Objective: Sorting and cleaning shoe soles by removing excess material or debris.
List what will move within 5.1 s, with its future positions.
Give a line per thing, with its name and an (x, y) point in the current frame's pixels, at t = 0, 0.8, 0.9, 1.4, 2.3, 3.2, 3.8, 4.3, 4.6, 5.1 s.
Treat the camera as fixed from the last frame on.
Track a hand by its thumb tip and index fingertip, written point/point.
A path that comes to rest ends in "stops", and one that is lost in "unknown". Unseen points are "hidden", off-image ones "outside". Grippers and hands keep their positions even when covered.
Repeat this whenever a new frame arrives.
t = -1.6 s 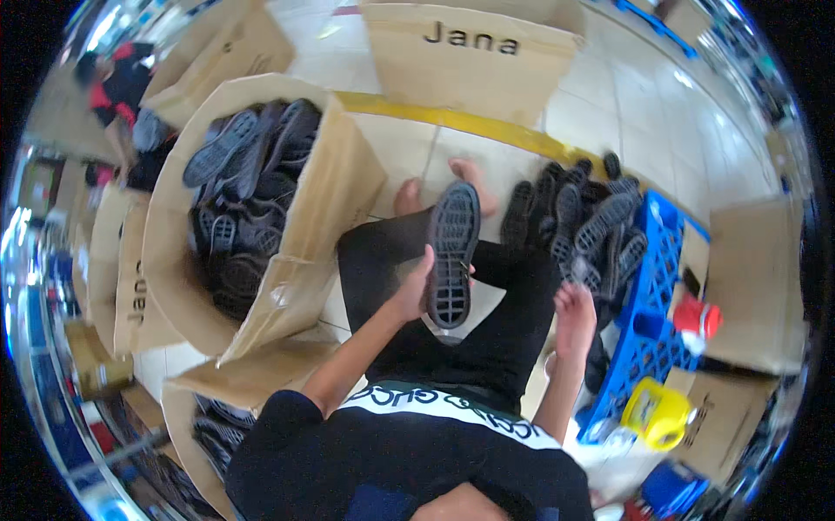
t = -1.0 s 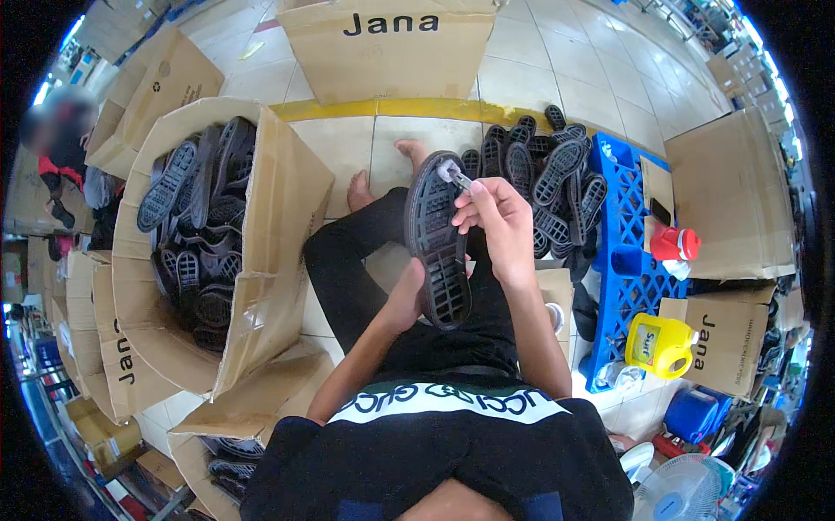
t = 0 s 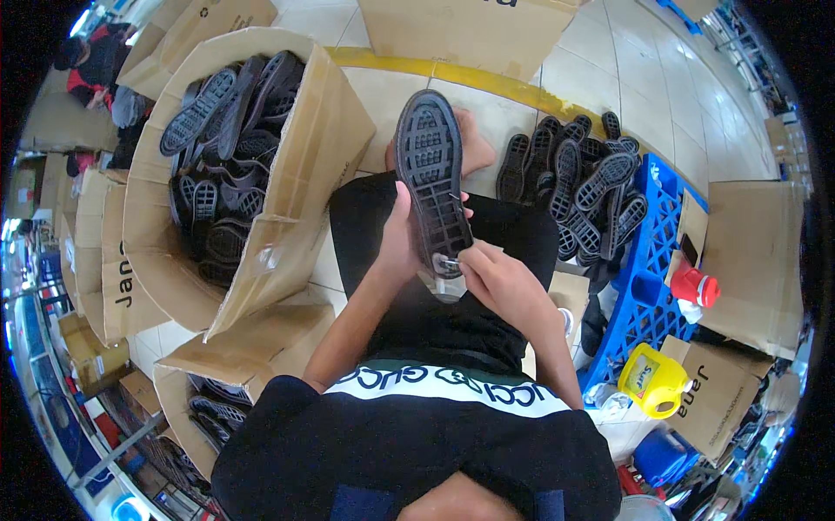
black rubber shoe sole: (433, 182) (462, 219) (461, 219) (458, 206) (434, 184) (430, 189) (558, 218) (561, 176) stops
small metal clip with swab: (451, 266) (484, 133) (482, 134) (483, 164) (433, 192) (454, 238) (563, 312) (552, 350) (554, 335) (556, 344)
left hand: (395, 181)/(455, 183) (425, 213)/(481, 222) (424, 214)/(481, 223) (430, 209)/(470, 208) (391, 188)/(443, 186) (396, 182)/(451, 184) (565, 197)/(573, 216) (545, 193)/(546, 198) (379, 193)/(391, 190) (371, 200)/(385, 194)
right hand: (468, 270)/(468, 262) (508, 165)/(504, 144) (507, 164)/(502, 145) (495, 180)/(504, 171) (455, 218)/(451, 202) (481, 266)/(475, 248) (567, 321)/(562, 319) (552, 356)/(548, 353) (556, 333)/(555, 335) (559, 349)/(558, 352)

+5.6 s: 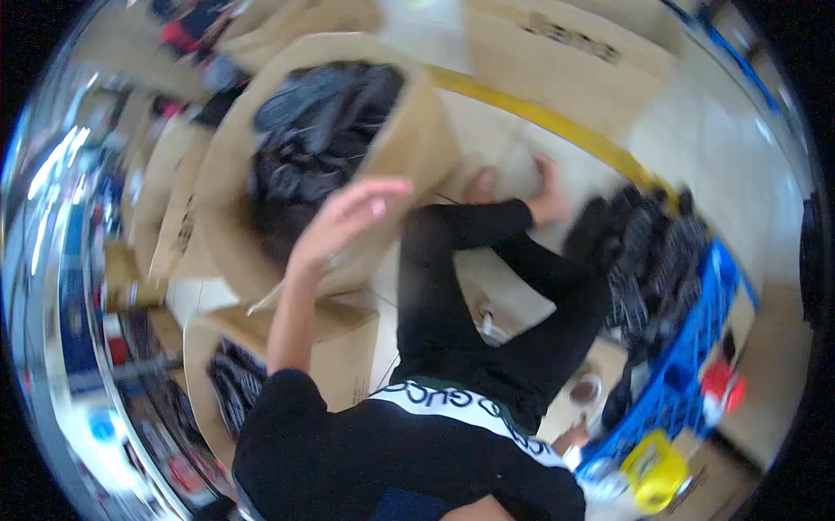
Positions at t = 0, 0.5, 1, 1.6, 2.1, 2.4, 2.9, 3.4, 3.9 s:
black rubber shoe sole: hidden hidden hidden (223, 271) (511, 331) (568, 327) (557, 317) (538, 300) (503, 245)
small metal clip with swab: hidden hidden hidden (632, 339) (627, 320) (624, 308) (605, 267) (545, 301) (521, 337)
left hand: (385, 201)/(399, 182) (284, 218)/(271, 204) (256, 211)/(252, 203) (152, 238)/(128, 178) (524, 298)/(548, 323) (555, 269)/(600, 309) (537, 280)/(580, 288) (521, 256)/(561, 258) (454, 199)/(530, 205)
right hand: (585, 427)/(585, 427) (601, 398)/(598, 397) (603, 334)/(599, 332) (636, 345)/(634, 341) (632, 338)/(630, 328) (645, 325)/(634, 320) (626, 282)/(612, 277) (562, 306)/(565, 301) (537, 341)/(542, 335)

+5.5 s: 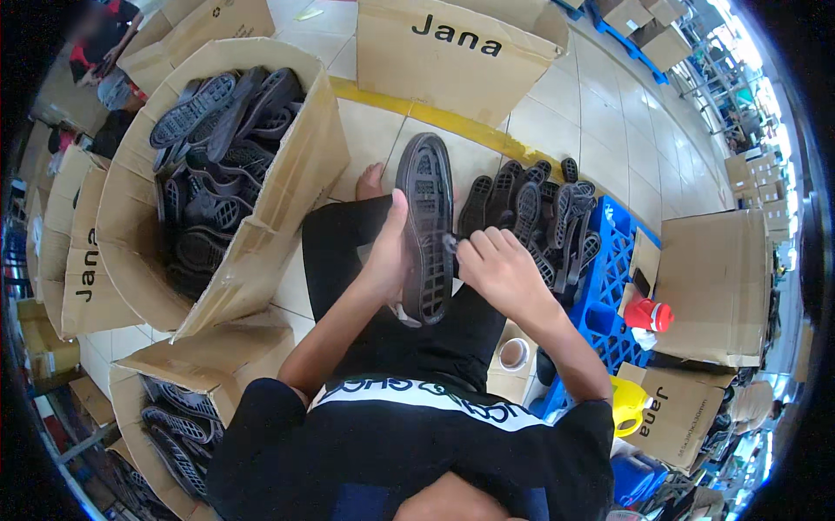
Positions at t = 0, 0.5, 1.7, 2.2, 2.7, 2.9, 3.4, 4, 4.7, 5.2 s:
black rubber shoe sole: (425, 228) (409, 208) (405, 224) (458, 248) (532, 227) stops
small metal clip with swab: (451, 245) (442, 267) (435, 271) (517, 299) (522, 377) (519, 368) (506, 354) (510, 378) (529, 377) (532, 363)
left hand: (394, 191)/(447, 194) (365, 171)/(430, 164) (359, 186)/(421, 186) (437, 205)/(470, 213) (505, 210)/(507, 222) (500, 209)/(502, 222) (382, 238)/(388, 238) (175, 183)/(174, 168) (172, 256)/(164, 241) (147, 238)/(144, 225)
right hand: (469, 259)/(474, 254) (461, 287)/(461, 274) (459, 300)/(452, 288) (520, 318)/(525, 311) (526, 386)/(521, 384) (521, 379)/(518, 377) (511, 352)/(510, 356) (516, 378)/(511, 382) (534, 380)/(530, 381) (535, 363)/(533, 366)

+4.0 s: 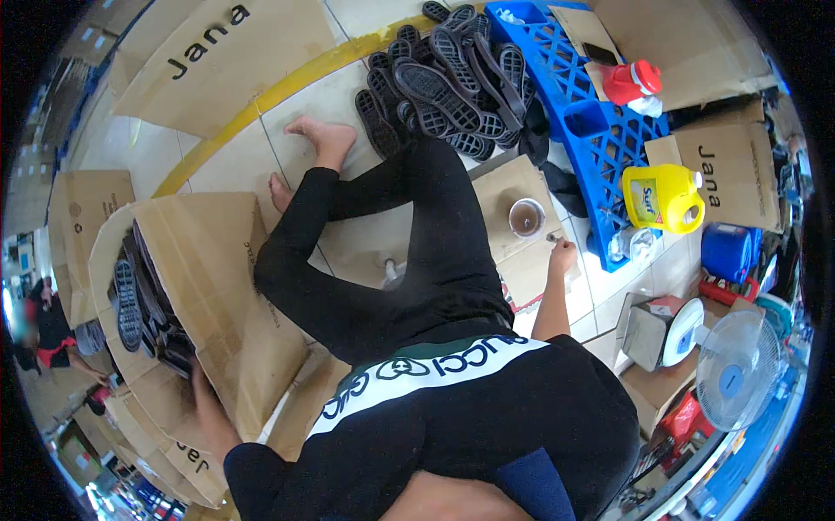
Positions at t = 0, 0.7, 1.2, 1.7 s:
black rubber shoe sole: hidden (221, 376) (206, 381) (154, 398)
small metal clip with swab: (553, 240) (569, 227) (561, 213) (552, 221)
left hand: (177, 335)/(169, 326) (214, 384)/(203, 380) (185, 396)/(177, 390) (140, 435)/(121, 415)
right hand: (558, 237)/(557, 242) (576, 227)/(574, 229) (563, 211)/(564, 214) (558, 220)/(557, 222)

